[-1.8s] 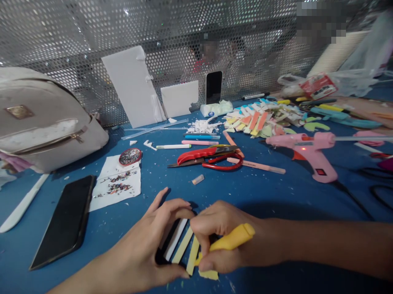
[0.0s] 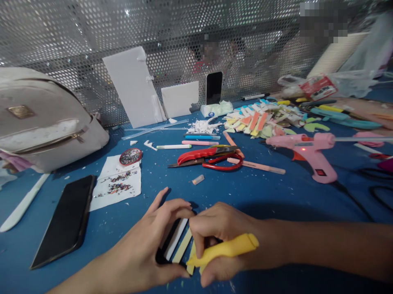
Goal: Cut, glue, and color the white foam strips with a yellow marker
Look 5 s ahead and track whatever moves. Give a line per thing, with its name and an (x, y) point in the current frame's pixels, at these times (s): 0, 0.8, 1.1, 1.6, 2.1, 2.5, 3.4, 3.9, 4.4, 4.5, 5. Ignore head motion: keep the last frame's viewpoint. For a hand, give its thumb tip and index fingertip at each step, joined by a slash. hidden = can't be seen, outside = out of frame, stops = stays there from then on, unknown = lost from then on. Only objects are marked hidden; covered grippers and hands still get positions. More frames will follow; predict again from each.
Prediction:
yellow marker: (227, 249) (229, 256) (229, 253) (236, 226) (231, 223) (232, 222) (223, 199) (222, 201) (221, 199) stops
heart made of white and yellow foam strips: (183, 245) (184, 245) (183, 245) (184, 243) (184, 243) (185, 243) (183, 230) (185, 226) stops
left hand: (192, 280)/(195, 212) (194, 282)/(195, 214) (193, 282)/(194, 213) (193, 280)/(193, 208) (196, 282)/(192, 207) (196, 288)/(191, 205) (185, 261)/(178, 187) (176, 230)/(186, 228) (176, 231)/(185, 229) (176, 231)/(186, 228) (176, 230)/(188, 228)
right hand: outside/(207, 263) outside/(211, 266) outside/(210, 264) (201, 244)/(220, 241) (195, 226)/(218, 231) (196, 223)/(221, 229) (195, 196)/(212, 208) (195, 203)/(210, 205) (192, 203)/(211, 206) stops

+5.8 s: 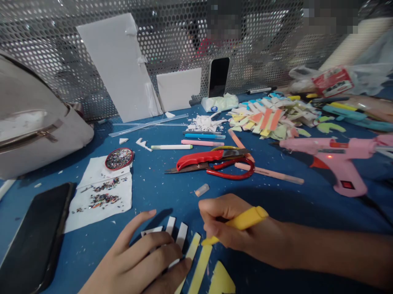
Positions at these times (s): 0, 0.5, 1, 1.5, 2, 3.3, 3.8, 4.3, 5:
yellow marker: (238, 223) (237, 221) (236, 221) (236, 220) (237, 220) (239, 227) (236, 230) (237, 233) (235, 233)
left hand: (177, 267)/(190, 264) (177, 266)/(188, 263) (175, 268)/(191, 265) (176, 268)/(188, 265) (178, 274)/(188, 264) (188, 285)/(192, 263) (189, 287)/(193, 262) stops
right hand: (199, 227)/(224, 231) (200, 223)/(223, 230) (199, 220)/(223, 226) (200, 217)/(223, 226) (201, 218)/(224, 226) (199, 237)/(222, 237) (199, 241)/(219, 239) (199, 250)/(218, 243) (202, 255)/(215, 245)

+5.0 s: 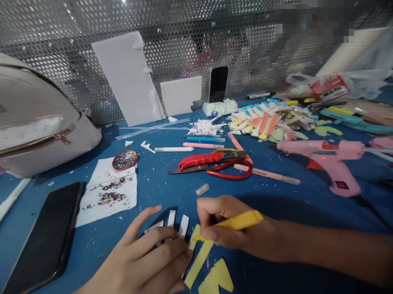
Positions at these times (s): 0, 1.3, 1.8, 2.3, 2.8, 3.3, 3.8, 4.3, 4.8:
yellow marker: (231, 225) (230, 231) (229, 232) (229, 234) (229, 237) (241, 207) (244, 218) (250, 234) (246, 228)
left hand: (192, 274)/(191, 253) (188, 274)/(191, 259) (187, 273)/(186, 264) (187, 275)/(185, 264) (187, 270)/(184, 264) (187, 279)/(184, 269) (192, 289)/(192, 277) (187, 282)/(193, 277) (194, 284)/(197, 270)
right hand: (201, 241)/(214, 237) (201, 251)/(212, 243) (202, 261)/(211, 246) (203, 271)/(210, 249) (205, 279)/(210, 252) (211, 202)/(207, 210) (209, 208)/(223, 230) (205, 228)/(233, 232) (204, 225)/(233, 231)

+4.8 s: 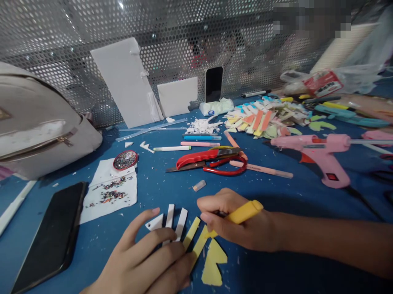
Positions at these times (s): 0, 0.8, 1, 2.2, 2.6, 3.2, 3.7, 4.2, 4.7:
yellow marker: (236, 217) (241, 225) (240, 224) (238, 212) (237, 209) (230, 187) (226, 180) (230, 199) (230, 211)
heart made of white and yellow foam strips: (188, 239) (189, 241) (188, 240) (188, 243) (189, 243) (188, 241) (188, 241) (192, 234) (196, 229)
left hand: (189, 269)/(193, 258) (200, 263)/(187, 255) (195, 257)/(188, 257) (187, 254)/(185, 259) (199, 265)/(187, 256) (189, 282)/(175, 250) (177, 261)/(168, 252) (170, 242)/(176, 242) (176, 245)/(192, 241)
right hand: (198, 216)/(225, 220) (200, 227)/(225, 228) (200, 223)/(225, 227) (200, 208)/(226, 216) (201, 205)/(228, 219) (207, 167)/(226, 186) (207, 162)/(224, 177) (206, 201)/(204, 205) (199, 203)/(222, 217)

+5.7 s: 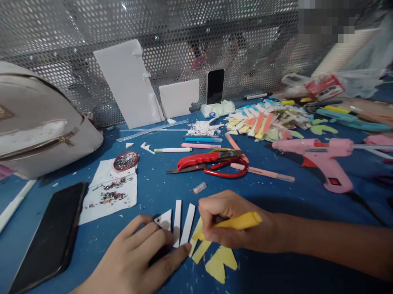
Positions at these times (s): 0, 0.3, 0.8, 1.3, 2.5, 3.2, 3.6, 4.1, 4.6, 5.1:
yellow marker: (231, 225) (232, 228) (233, 225) (233, 221) (232, 220) (232, 236) (232, 241) (231, 243) (230, 246) (235, 241)
left hand: (175, 250)/(190, 246) (175, 249)/(190, 244) (175, 250)/(190, 245) (174, 249)/(190, 244) (176, 254)/(191, 250) (180, 253)/(189, 252) stops
right hand: (203, 243)/(219, 237) (204, 247)/(217, 237) (205, 240)/(217, 235) (204, 228)/(220, 229) (204, 224)/(217, 228) (214, 266)/(211, 244) (215, 282)/(211, 247) (216, 292)/(210, 247) (214, 292)/(211, 249) (217, 283)/(214, 247)

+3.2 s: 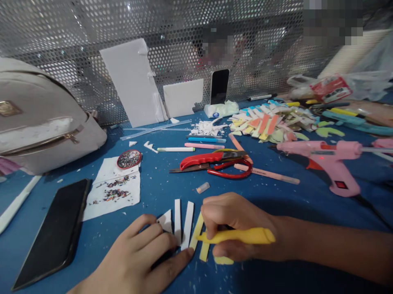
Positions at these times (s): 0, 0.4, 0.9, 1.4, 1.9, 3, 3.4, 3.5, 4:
yellow marker: (237, 236) (237, 242) (236, 243) (236, 246) (241, 242) (240, 228) (245, 223) (241, 237) (241, 247)
heart made of white and yellow foam strips: (197, 231) (197, 232) (197, 232) (197, 233) (197, 231) (201, 237) (202, 237) (202, 238) (200, 239)
left hand: (184, 252)/(193, 251) (185, 253)/(192, 254) (184, 253)/(192, 251) (185, 254)/(193, 253) (183, 253)/(194, 253) (182, 251)/(194, 249) (178, 258)/(197, 251) (177, 259)/(197, 253) (181, 257)/(193, 254)
right hand: (221, 265)/(215, 244) (222, 281)/(215, 247) (222, 291)/(214, 247) (220, 292)/(216, 248) (223, 282)/(218, 247) (220, 240)/(217, 234) (221, 230)/(224, 232) (220, 252)/(219, 242) (218, 282)/(218, 254)

